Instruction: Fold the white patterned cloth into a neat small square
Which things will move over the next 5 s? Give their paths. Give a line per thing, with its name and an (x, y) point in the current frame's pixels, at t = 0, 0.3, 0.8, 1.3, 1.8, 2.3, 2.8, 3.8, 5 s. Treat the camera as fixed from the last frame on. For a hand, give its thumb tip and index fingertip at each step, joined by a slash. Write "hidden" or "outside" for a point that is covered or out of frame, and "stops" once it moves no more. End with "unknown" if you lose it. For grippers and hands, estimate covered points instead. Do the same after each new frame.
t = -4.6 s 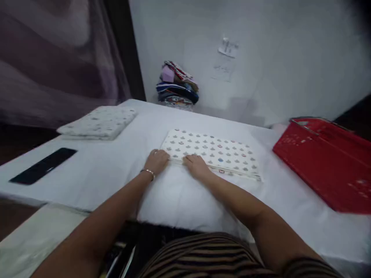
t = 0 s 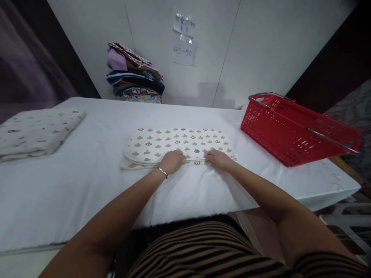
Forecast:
left hand: (184, 162)/(185, 161) (185, 161)/(186, 159) (191, 160)/(190, 157) (186, 160)/(188, 161) (185, 163)/(189, 163) (183, 164)/(188, 161) (183, 164)/(186, 162) (151, 164)/(154, 161) (132, 159)/(136, 164)
right hand: (208, 160)/(205, 159) (209, 158)/(203, 155) (209, 157)/(204, 153) (209, 160)/(204, 157) (210, 164)/(203, 160) (222, 162)/(217, 156) (221, 145)/(221, 138) (178, 151)/(176, 149) (134, 159)/(134, 164)

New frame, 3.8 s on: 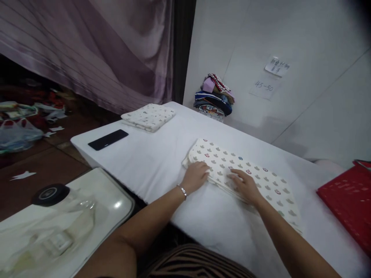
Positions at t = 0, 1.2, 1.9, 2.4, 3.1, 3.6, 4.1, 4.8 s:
white patterned cloth: (239, 176) (241, 175) (241, 174) (240, 174) (239, 172) (231, 171) (235, 174) (241, 174)
left hand: (208, 174)/(210, 171) (194, 160)/(194, 166) (194, 163)/(193, 164) stops
right hand: (234, 175)/(231, 171) (196, 161)/(193, 164) (196, 161)/(194, 162) (194, 162)/(193, 164) (195, 163)/(190, 164) (260, 181)/(263, 176) (264, 179)/(267, 175) (207, 161)/(203, 159)

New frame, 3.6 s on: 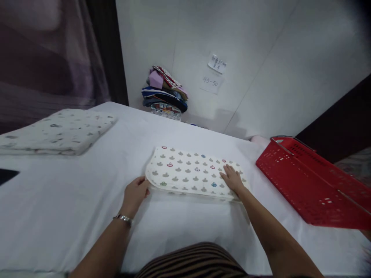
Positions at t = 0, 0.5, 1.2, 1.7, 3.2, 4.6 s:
white patterned cloth: (196, 174) (200, 175) (204, 177) stops
right hand: (221, 173)/(223, 167) (224, 169)/(225, 165) (167, 176)/(164, 174) (158, 181)/(154, 180) (168, 182)/(167, 169) (156, 166)/(160, 156)

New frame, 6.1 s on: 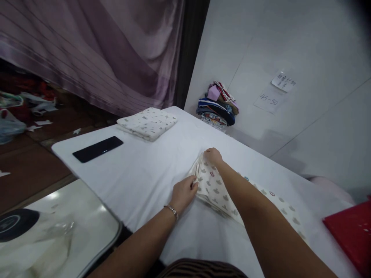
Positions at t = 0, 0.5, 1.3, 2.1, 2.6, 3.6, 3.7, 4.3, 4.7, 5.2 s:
white patterned cloth: (245, 199) (245, 198) (246, 199) (253, 205) (254, 207) (254, 207) (254, 207) (253, 208) stops
left hand: (196, 184)/(196, 180) (194, 182)/(194, 175) (191, 181)/(191, 176) (191, 179)/(191, 179) (198, 188)/(196, 187) (194, 190)/(193, 190) (194, 190)/(194, 190) (195, 192)/(197, 189) stops
right hand: (206, 153)/(205, 154) (207, 156)/(204, 154) (207, 156)/(205, 153) (198, 191)/(195, 188) (200, 189)/(196, 189) (202, 189)/(198, 189) (201, 190)/(197, 190) (198, 190)/(197, 190) (201, 190)/(197, 189) (198, 193)/(196, 190)

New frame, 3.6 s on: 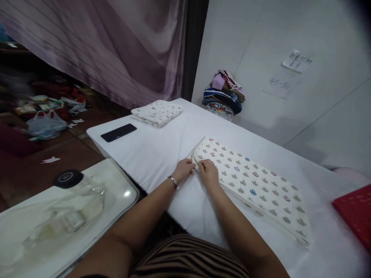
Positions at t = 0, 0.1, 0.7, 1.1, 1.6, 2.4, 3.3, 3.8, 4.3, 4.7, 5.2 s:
left hand: (194, 166)/(194, 166) (195, 166)/(194, 166) (195, 167)/(197, 165) (194, 166)/(196, 165) (195, 165)/(197, 164) (196, 166)/(197, 164) (198, 158)/(197, 161) (197, 157)/(197, 160) (196, 158)/(196, 161) (194, 161)/(193, 164) (194, 161)/(191, 163)
right hand: (201, 164)/(197, 165) (200, 165)/(196, 166) (198, 166)/(197, 166) (200, 165)/(197, 165) (198, 168)/(196, 166) (199, 166)/(196, 165) (207, 175)/(204, 166) (218, 181)/(215, 175) (219, 181)/(215, 173) (217, 181)/(213, 178) (210, 175)/(208, 175)

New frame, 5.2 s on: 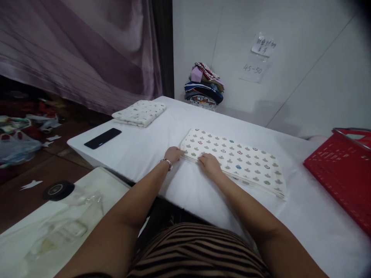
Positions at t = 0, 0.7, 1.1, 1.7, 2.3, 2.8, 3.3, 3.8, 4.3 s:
left hand: (184, 152)/(181, 155) (184, 153)/(182, 156) (185, 153)/(182, 155) (183, 152)/(182, 155) (184, 151)/(179, 150) (182, 150)/(179, 148) stops
right hand: (200, 161)/(198, 162) (198, 159)/(197, 160) (195, 163)/(195, 163) (195, 161)/(194, 160) (195, 160)/(193, 159) (197, 154)/(193, 150) (192, 148)/(192, 140) (192, 142)/(193, 135) (188, 141)/(190, 134)

